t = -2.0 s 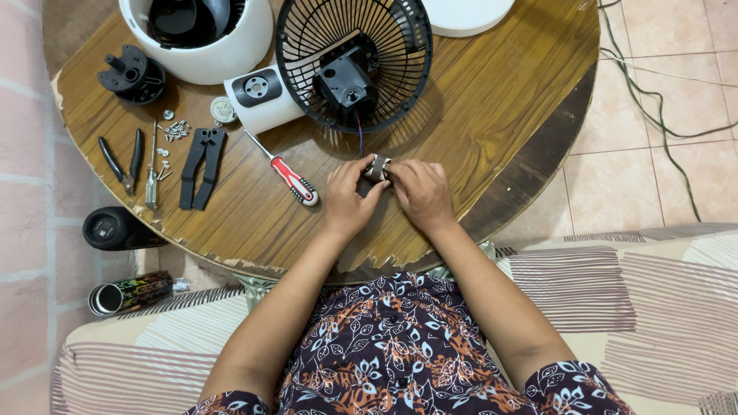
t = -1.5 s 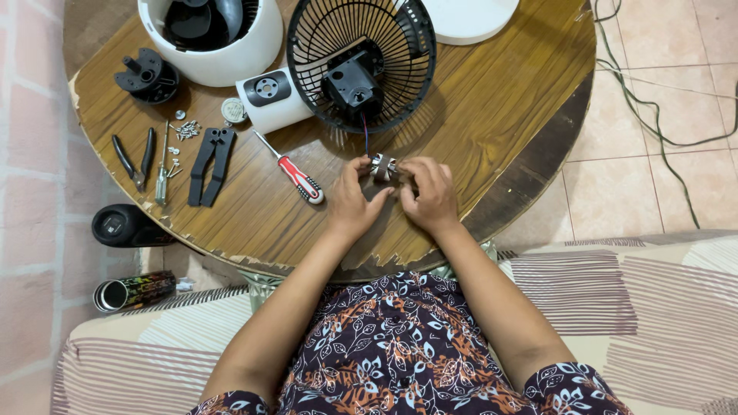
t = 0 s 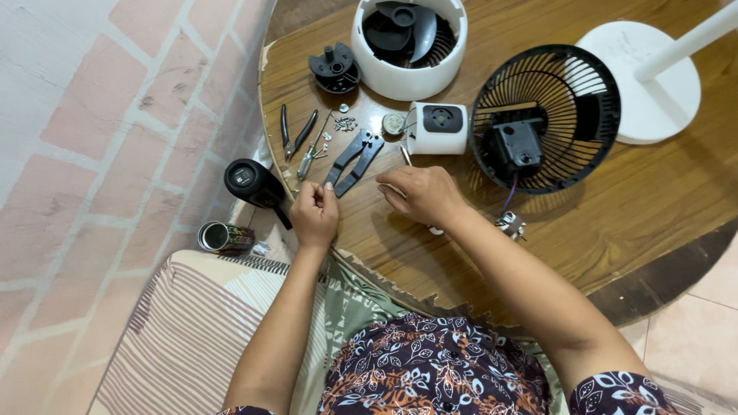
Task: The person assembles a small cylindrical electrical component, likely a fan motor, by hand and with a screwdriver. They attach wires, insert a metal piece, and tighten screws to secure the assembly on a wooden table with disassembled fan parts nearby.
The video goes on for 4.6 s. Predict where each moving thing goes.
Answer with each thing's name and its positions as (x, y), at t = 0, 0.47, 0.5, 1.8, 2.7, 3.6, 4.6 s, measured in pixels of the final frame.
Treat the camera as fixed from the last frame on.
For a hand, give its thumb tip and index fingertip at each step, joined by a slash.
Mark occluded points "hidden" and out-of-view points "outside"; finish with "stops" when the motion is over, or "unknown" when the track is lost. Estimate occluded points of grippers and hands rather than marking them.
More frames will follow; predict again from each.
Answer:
small metal screw: hidden hidden hidden hidden (435, 159) (538, 215) (550, 237)
left hand: (328, 184)/(321, 198) (321, 183)/(320, 196) (321, 182)/(320, 197) (319, 180)/(318, 196) (327, 188)/(327, 199) (443, 213)/(434, 218) (519, 254)/(528, 222)
right hand: (384, 191)/(379, 181) (347, 166)/(346, 158) (344, 165)/(344, 158) (337, 154)/(338, 150) (440, 161)/(447, 163) (541, 221)/(545, 223) (550, 243)/(555, 230)

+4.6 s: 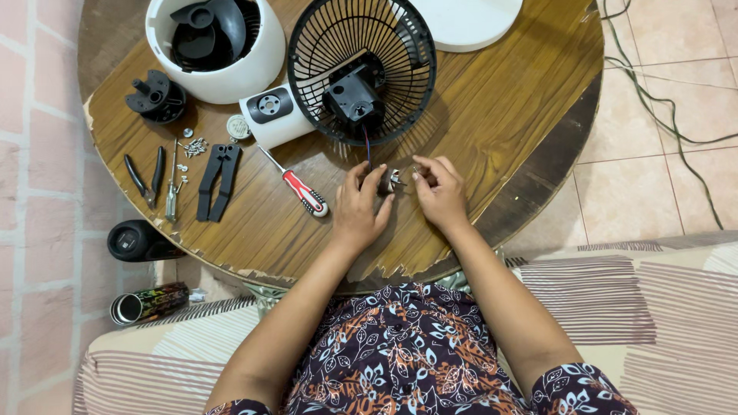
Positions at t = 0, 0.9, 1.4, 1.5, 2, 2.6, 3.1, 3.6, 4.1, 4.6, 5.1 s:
small cylindrical metal fan motor: (390, 181) (393, 180) (391, 180) (391, 180) (390, 180) (389, 182) (388, 182) (388, 183) (388, 179) (382, 176) (376, 174)
small metal screw: (415, 169) (405, 180) (401, 182) (400, 182) (400, 180) hidden hidden hidden hidden hidden hidden
left hand: (391, 198)/(382, 165) (389, 197)/(383, 164) (388, 198)/(383, 165) (388, 198)/(382, 166) (387, 197)/(382, 166) (386, 198)/(382, 168) (386, 199)/(381, 169) (386, 200)/(382, 169) (389, 201)/(377, 162) (296, 189)/(289, 170) (259, 202)/(254, 188)
right hand: (417, 175)/(416, 160) (413, 186)/(412, 181) (410, 190)/(407, 184) (408, 190)/(406, 183) (405, 185)/(404, 179) (401, 186)/(403, 170) (401, 186)/(402, 181) (397, 185)/(399, 180) (420, 164)/(420, 158) (315, 184)/(318, 175) (291, 203)/(297, 172)

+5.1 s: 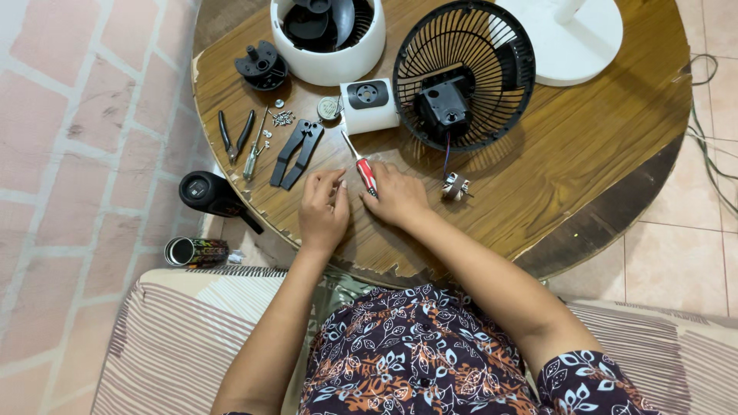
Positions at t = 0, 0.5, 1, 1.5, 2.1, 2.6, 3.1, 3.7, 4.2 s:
small cylindrical metal fan motor: (455, 187) (455, 187) (455, 187) (459, 190) (417, 179) stops
red and white handled screwdriver: (366, 174) (408, 176) (500, 180) (493, 184) (478, 199) (472, 202) (470, 203) (469, 202) (469, 209)
left hand: (343, 186)/(343, 172) (358, 182)/(358, 174) (458, 211)/(456, 173) (460, 201)/(462, 171) (422, 186)/(418, 158) stops
right hand: (363, 195)/(375, 167) (405, 194)/(410, 163) (487, 195)/(503, 174) (482, 199)/(500, 183) (484, 210)/(481, 193) (479, 210)/(478, 194) (478, 212)/(476, 195) (477, 212)/(475, 195) (473, 221)/(477, 195)

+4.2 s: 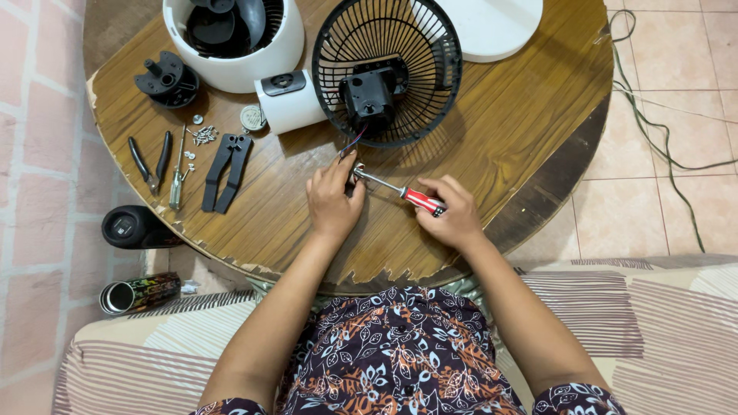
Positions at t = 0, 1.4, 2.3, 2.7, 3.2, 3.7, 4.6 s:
red and white handled screwdriver: (417, 198) (412, 211) (410, 215) (411, 203) (412, 215) (413, 201) (411, 205)
right hand: (423, 209)/(422, 183) (412, 201)/(399, 198) (408, 205)/(401, 198) (413, 217)/(416, 198) (412, 201)/(402, 206) (413, 213)/(419, 192) (398, 220)/(407, 191)

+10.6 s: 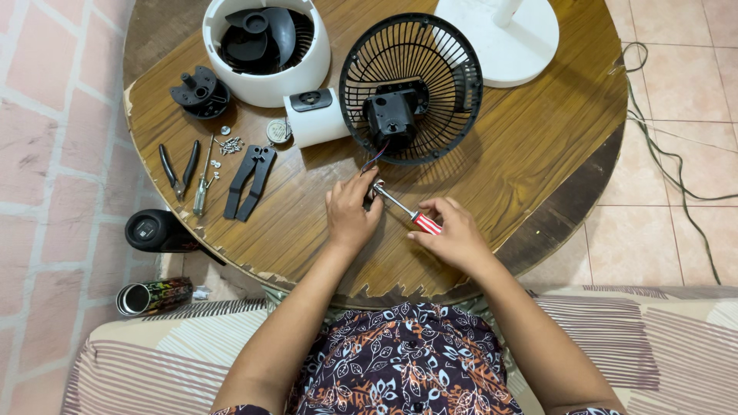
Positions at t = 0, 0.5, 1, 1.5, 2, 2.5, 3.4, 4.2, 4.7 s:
right hand: (414, 235)/(426, 207) (422, 219)/(417, 228) (415, 228)/(429, 211) (423, 213)/(407, 216) (416, 229)/(427, 214) (411, 223)/(408, 216) (412, 230)/(418, 207) (419, 217)/(406, 212) (416, 227)/(425, 218)

